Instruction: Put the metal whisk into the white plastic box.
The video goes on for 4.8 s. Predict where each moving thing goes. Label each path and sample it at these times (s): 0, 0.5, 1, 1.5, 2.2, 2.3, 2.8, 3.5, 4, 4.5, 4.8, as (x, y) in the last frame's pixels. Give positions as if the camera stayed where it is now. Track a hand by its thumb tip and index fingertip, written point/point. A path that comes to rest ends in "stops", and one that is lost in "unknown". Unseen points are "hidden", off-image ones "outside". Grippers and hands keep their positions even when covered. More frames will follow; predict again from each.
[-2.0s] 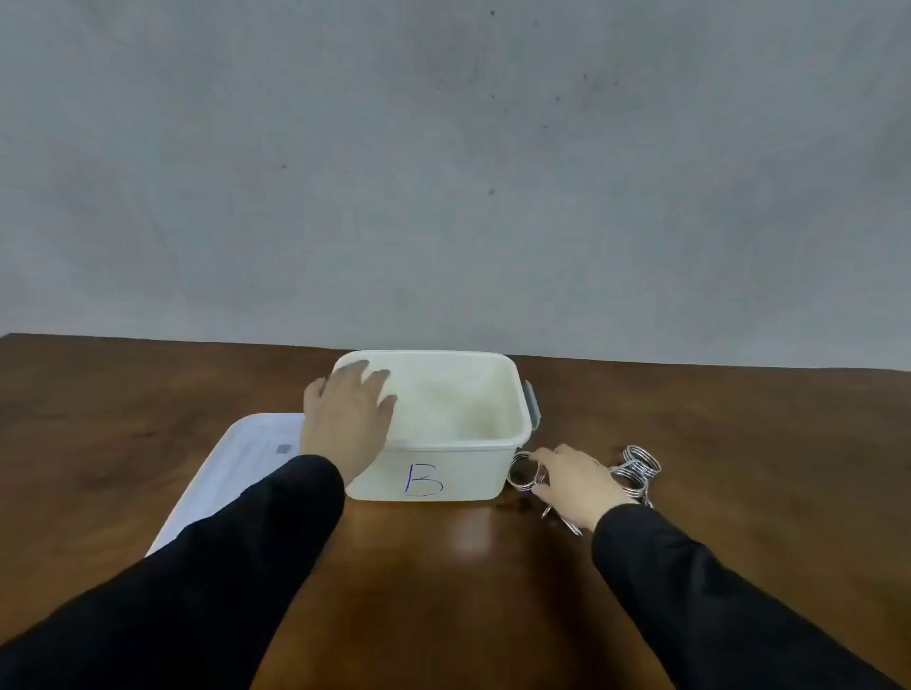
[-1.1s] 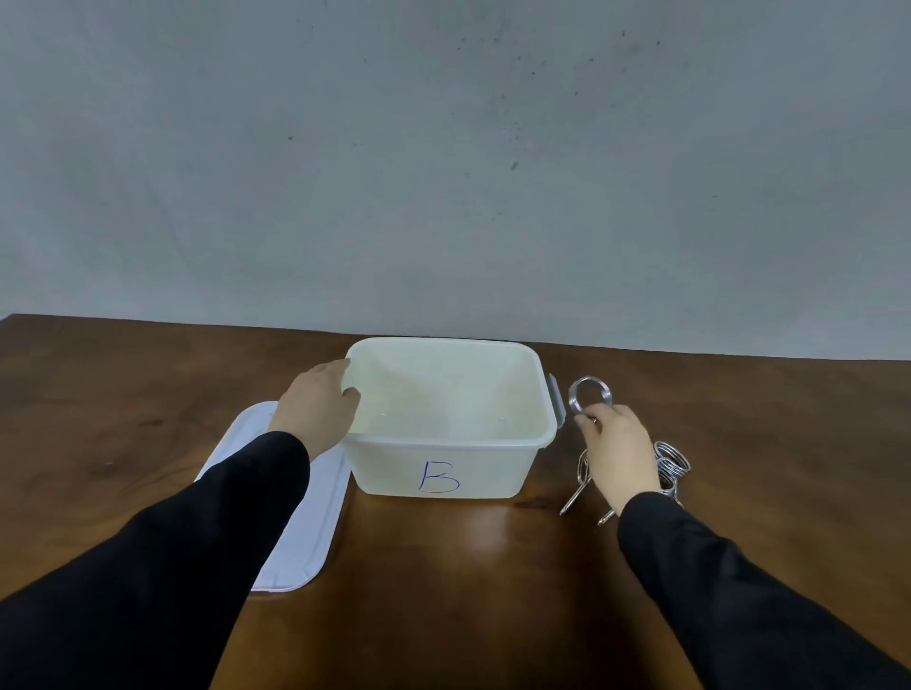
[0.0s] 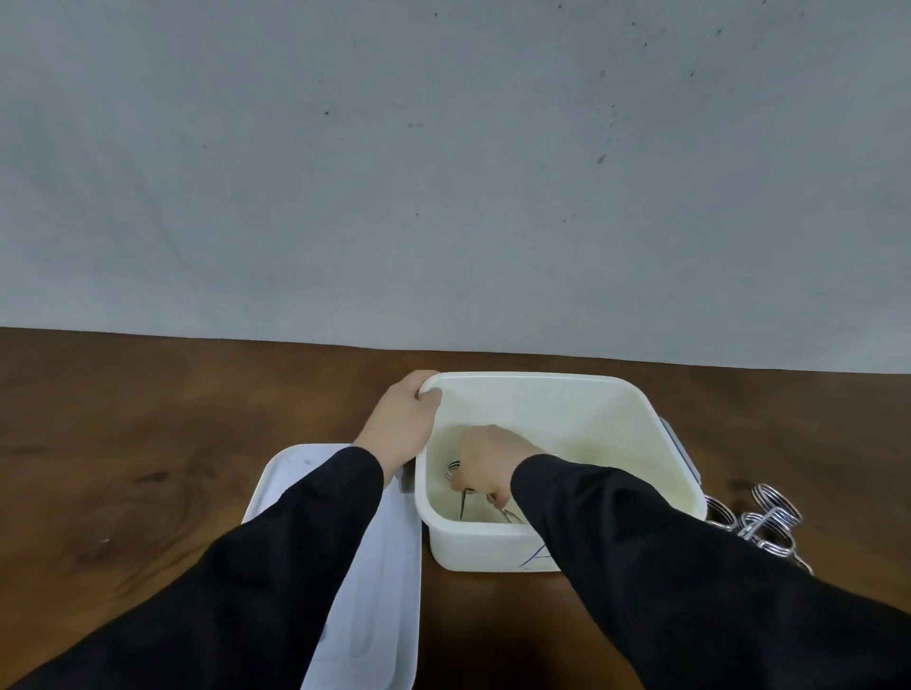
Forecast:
metal spring whisk: (719, 516) (719, 516) (719, 516) (701, 538) (688, 486) (691, 484) (727, 435) (715, 461) (718, 455) (546, 420) (456, 471)
right hand: (463, 478)/(471, 481) (452, 473)/(464, 475) (703, 371)/(703, 403) (675, 500)/(683, 501) (673, 486)/(677, 450) (677, 474)/(675, 450) (742, 390)/(719, 395) (727, 427)/(706, 445) (728, 422)/(705, 436) (521, 397)/(525, 415) (453, 456)/(462, 464)

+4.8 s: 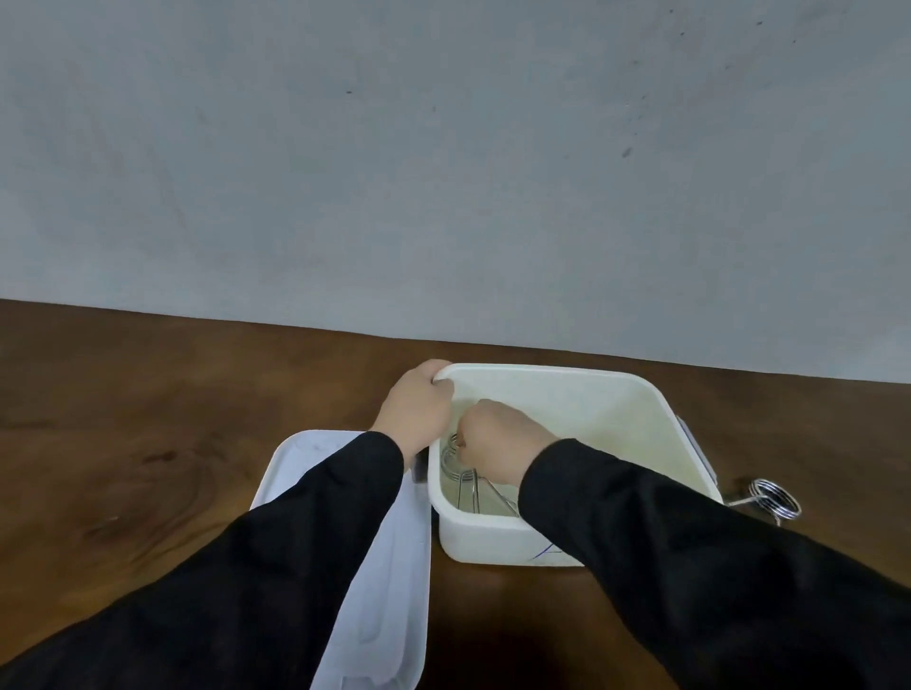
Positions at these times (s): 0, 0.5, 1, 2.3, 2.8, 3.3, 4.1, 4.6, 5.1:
metal spring whisk: outside outside outside (770, 456) (798, 323) (616, 437) (538, 473) stops
right hand: (465, 448)/(474, 457) (456, 446)/(455, 446) (651, 332)/(645, 365) (719, 425)/(751, 410) (781, 268)/(769, 316) (558, 403)/(588, 430) (528, 482)/(552, 469) (759, 403)/(770, 421) (724, 475)/(762, 507)

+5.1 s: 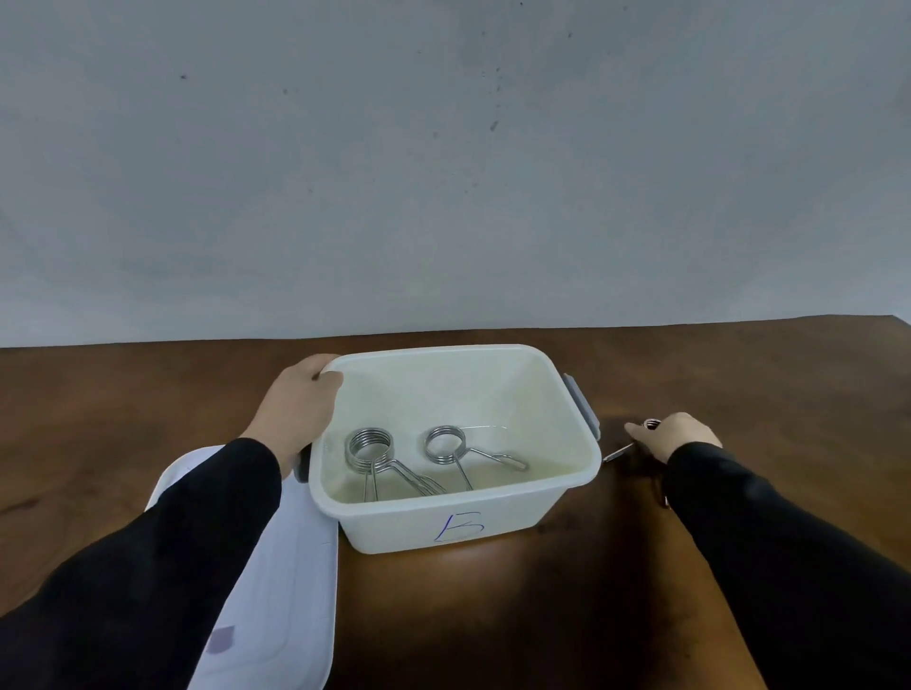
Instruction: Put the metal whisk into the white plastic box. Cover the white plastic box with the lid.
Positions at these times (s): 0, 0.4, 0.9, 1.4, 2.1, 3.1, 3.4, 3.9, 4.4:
metal spring whisk: (649, 441) (629, 408) (452, 399) (444, 444) (447, 447) (437, 442) (437, 442) (437, 442) hidden
pale lavender plastic lid: (249, 562) (249, 562) (249, 562) (249, 562) (249, 562) (233, 568) (211, 548) (229, 342) (450, 382)
left hand: (330, 374)/(352, 363) (329, 375)/(352, 361) (329, 373)/(352, 359) (326, 373)/(348, 358) (327, 371)/(348, 358) (339, 682)/(320, 672) (277, 667)/(275, 673) outside (332, 350)/(336, 341)
right hand: (622, 424)/(658, 449) (616, 405)/(646, 400) (436, 412)/(437, 368) (444, 459)/(442, 421) (441, 460)/(446, 427) (389, 498)/(406, 501) (396, 516)/(407, 506) (411, 434)/(439, 341) (561, 347)/(550, 356)

